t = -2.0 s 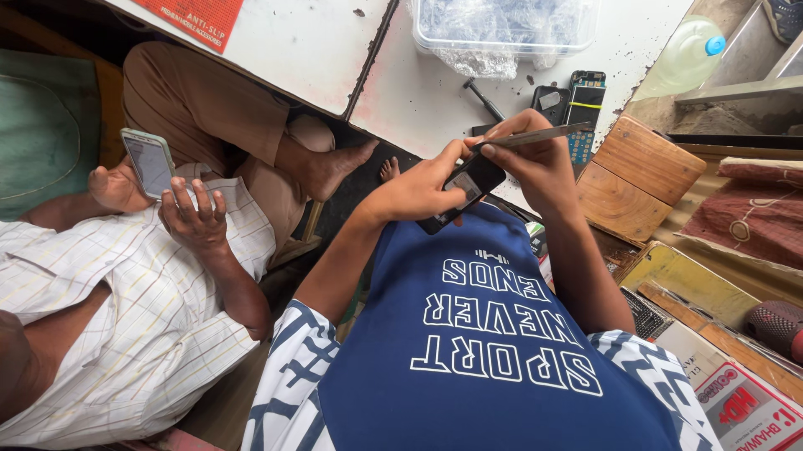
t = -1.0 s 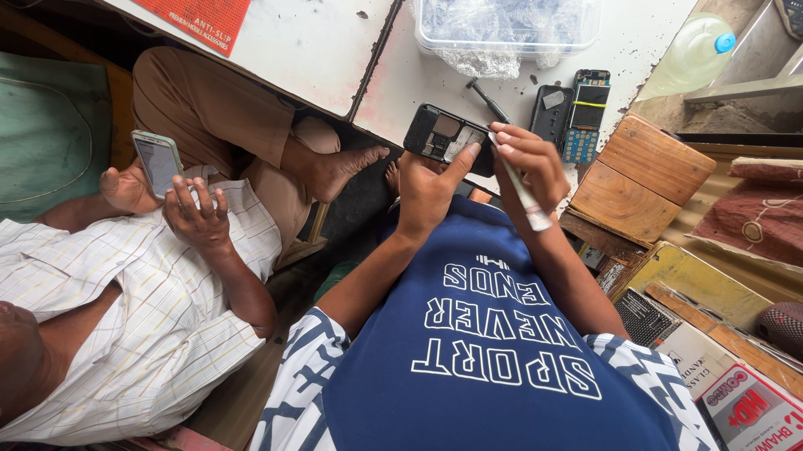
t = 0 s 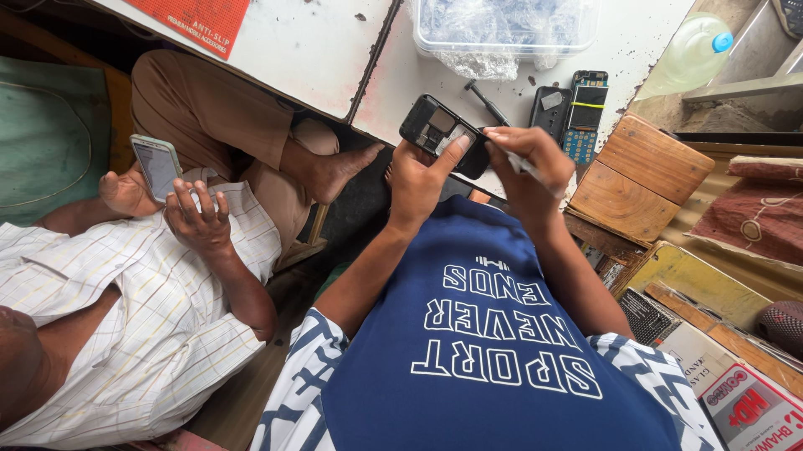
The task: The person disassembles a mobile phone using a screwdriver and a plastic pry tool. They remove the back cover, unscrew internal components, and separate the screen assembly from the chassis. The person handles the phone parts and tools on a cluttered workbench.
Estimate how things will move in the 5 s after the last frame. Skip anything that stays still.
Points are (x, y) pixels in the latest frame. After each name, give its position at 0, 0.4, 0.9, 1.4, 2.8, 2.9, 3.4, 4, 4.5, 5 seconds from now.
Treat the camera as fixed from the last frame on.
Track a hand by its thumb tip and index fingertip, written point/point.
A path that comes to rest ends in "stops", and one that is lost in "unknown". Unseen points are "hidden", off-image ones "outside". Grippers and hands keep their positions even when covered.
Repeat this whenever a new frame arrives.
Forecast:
keypad phone with blue circuit board and screen: (445, 135) (446, 138) (448, 139) (431, 136) (448, 145) (447, 145) (445, 142) (456, 143) (454, 135) (454, 152)
flat metallic pry tool: (524, 167) (513, 185) (541, 147) (533, 155) (509, 182) (515, 174) (521, 136) (535, 130) (509, 156) (518, 129)
left hand: (463, 140)/(461, 134) (462, 145)/(459, 139) (464, 147)/(460, 131) (442, 142)/(446, 116) (470, 151)/(465, 124) (470, 151)/(465, 129) (462, 152)/(459, 128) (469, 148)/(469, 120) (473, 146)/(469, 125) (466, 155)/(468, 133)
right hand: (489, 144)/(501, 140) (482, 150)/(490, 147) (496, 146)/(511, 137) (557, 161)/(562, 156) (489, 153)/(494, 143) (489, 153)/(494, 142) (484, 150)/(488, 141) (487, 135)/(496, 125) (482, 138)/(489, 131) (481, 141)/(490, 134)

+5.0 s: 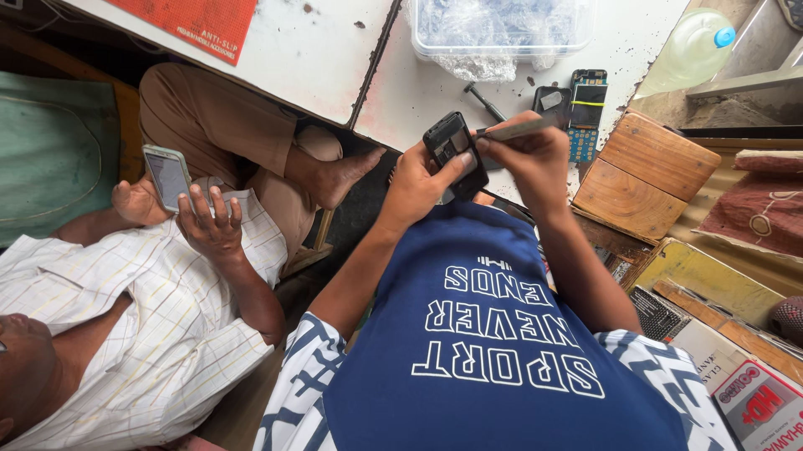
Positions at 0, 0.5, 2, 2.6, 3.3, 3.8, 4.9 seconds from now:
keypad phone with blue circuit board and screen: (455, 154) (460, 151) (453, 198) (442, 167) (441, 156) (437, 156) (462, 196)
flat metallic pry tool: (518, 129) (515, 145) (524, 139) (545, 150) (485, 216) (485, 215) (573, 205)
left hand: (467, 157)/(469, 135) (473, 159)/(470, 134) (439, 153)/(482, 167) (414, 124)/(465, 128) (408, 116)/(456, 116) (405, 113)/(455, 117) (436, 154)/(491, 152)
right hand: (483, 142)/(491, 135) (485, 143)/(493, 139) (498, 161)/(502, 147) (505, 148)/(511, 140) (450, 209)/(445, 175) (449, 211)/(439, 182) (506, 167)/(510, 156)

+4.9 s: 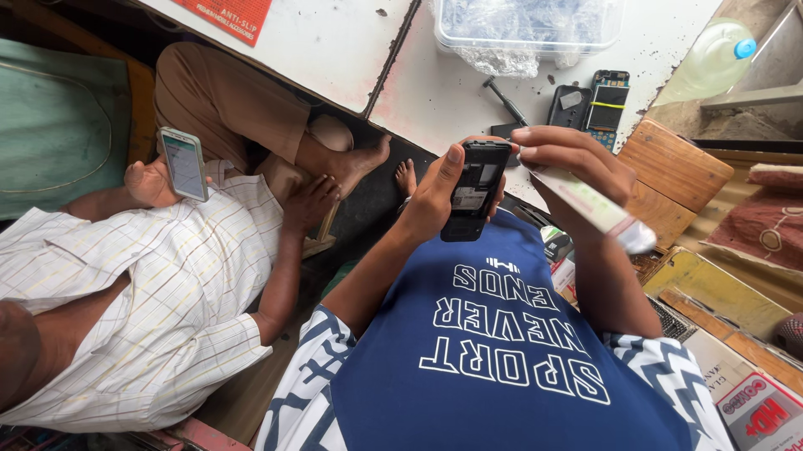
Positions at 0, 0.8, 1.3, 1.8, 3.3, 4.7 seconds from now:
keypad phone with blue circuit board and screen: (474, 190) (481, 188) (473, 200) (431, 157) (428, 133) (355, 306)
flat metallic pry tool: (587, 204) (536, 185) (543, 110) (474, 105) (477, 92) (477, 92)
left hand: (452, 145)/(507, 148) (477, 158)/(505, 145) (475, 157)/(500, 164) (404, 107)/(461, 116) (362, 126)/(415, 91) (316, 344)/(341, 284)
right hand: (521, 163)/(526, 151) (515, 159)/(515, 140) (521, 157)/(514, 147) (484, 141)/(489, 138) (482, 150)/(474, 131) (413, 214)/(407, 218)

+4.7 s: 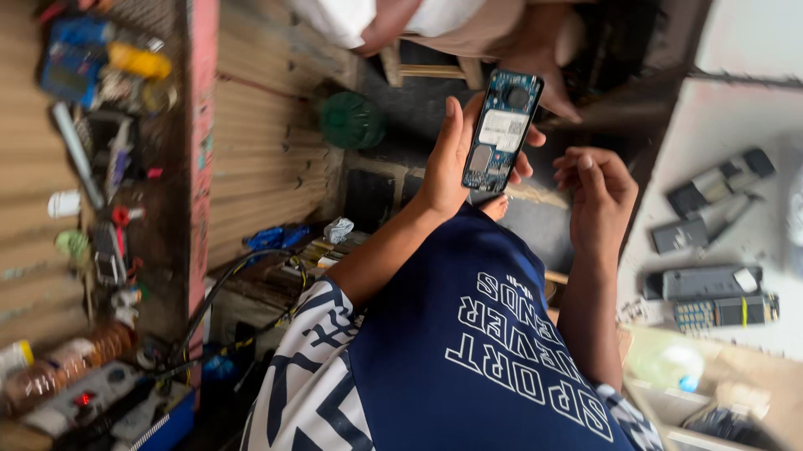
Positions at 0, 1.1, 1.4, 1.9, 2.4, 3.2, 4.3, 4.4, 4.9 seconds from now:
keypad phone with blue circuit board and screen: (502, 130) (132, 83) (95, 92) (199, 37) (313, 36) (381, 28) (439, 72) (458, 83) (582, 134)
purple toothbrush: hidden outside (169, 18) (321, 103) (375, 122) (441, 133) (714, 92) (716, 97) (728, 124)
left hand: (445, 98)/(518, 104) (88, 117)/(124, 51) (67, 133)/(85, 71) (164, 53)/(199, 12) (274, 29)/(317, 8) (346, 14)/(396, 7) (414, 39)/(463, 55) (433, 51)/(477, 66) (566, 105)/(606, 115)
right hand: (585, 159)/(573, 155) outside outside (321, 112)/(286, 88) (381, 130)/(348, 94) (437, 153)/(431, 115) (672, 111)/(706, 75) (700, 103)/(735, 71) (580, 200)/(568, 176)

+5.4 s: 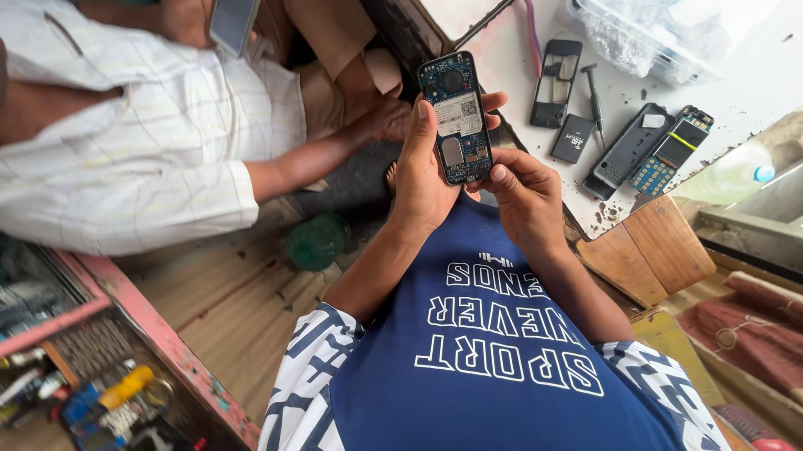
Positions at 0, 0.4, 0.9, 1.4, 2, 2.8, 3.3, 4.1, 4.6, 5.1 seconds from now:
keypad phone with blue circuit board and screen: (455, 119) (445, 93) (430, 82) (439, 69) (444, 65) (454, 107) (459, 111) (460, 110) (467, 122) (470, 122)
black precision screwdriver: (595, 103) (595, 103) (588, 93) (549, 167) (505, 174) (552, 189) (568, 165) (570, 186) (551, 196) (556, 190)
left hand: (415, 106)/(462, 90) (405, 72)/(453, 63) (397, 66)/(446, 58) (406, 59)/(452, 43) (410, 57)/(445, 30) (445, 151)/(440, 64) (457, 159)/(446, 75) (456, 151)/(441, 71) (459, 170)/(447, 89) (464, 172)/(449, 90)
right hand: (499, 169)/(482, 156) (479, 151)/(465, 136) (588, 119)/(599, 95) (526, 167)/(551, 154) (489, 168)/(505, 156) (529, 187)/(558, 175) (541, 167)/(565, 156) (548, 186)/(571, 173) (524, 193)/(553, 180) (530, 189)/(559, 176)

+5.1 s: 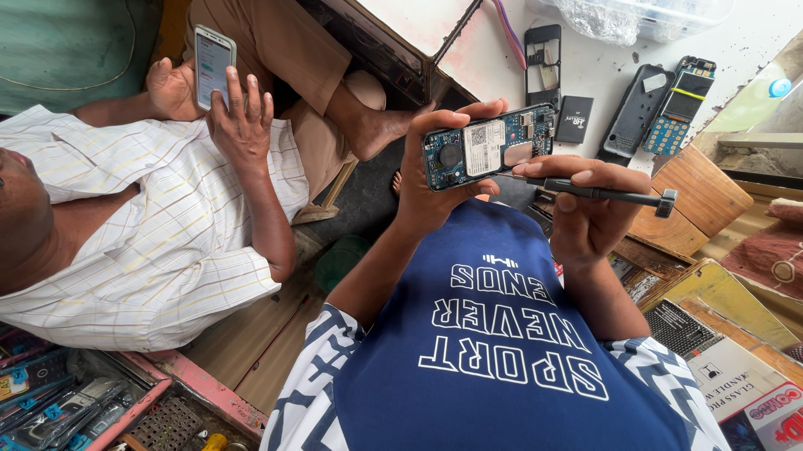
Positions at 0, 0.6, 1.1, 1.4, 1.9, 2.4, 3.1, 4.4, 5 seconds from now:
keypad phone with blue circuit board and screen: (489, 145) (484, 141) (474, 137) (479, 138) (499, 139) (535, 119) (586, 121) (459, 121) (455, 138)
black phone front housing: hidden hidden hidden (472, 134) (488, 129) (506, 108) (455, 54) (450, 34) (450, 34)
black precision screwdriver: (595, 192) (599, 227) (554, 143) (546, 141) (564, 123) (582, 123) hidden (588, 85) (584, 83)
left hand: (495, 193)/(462, 121) (488, 183)/(459, 110) (475, 147)/(470, 91) (488, 145)/(479, 89) (498, 129)/(499, 88) (520, 112)/(520, 66) (454, 20)/(461, 4) (390, 69)/(472, 62) (379, 87)/(476, 86)
right hand: (565, 194)/(591, 174) (582, 232)/(606, 210) (503, 178)/(531, 160) (502, 180)/(527, 169) (509, 172)/(533, 151) (549, 161)/(560, 133) (617, 162)/(609, 133) (551, 120)/(557, 102) (515, 161)/(519, 134)

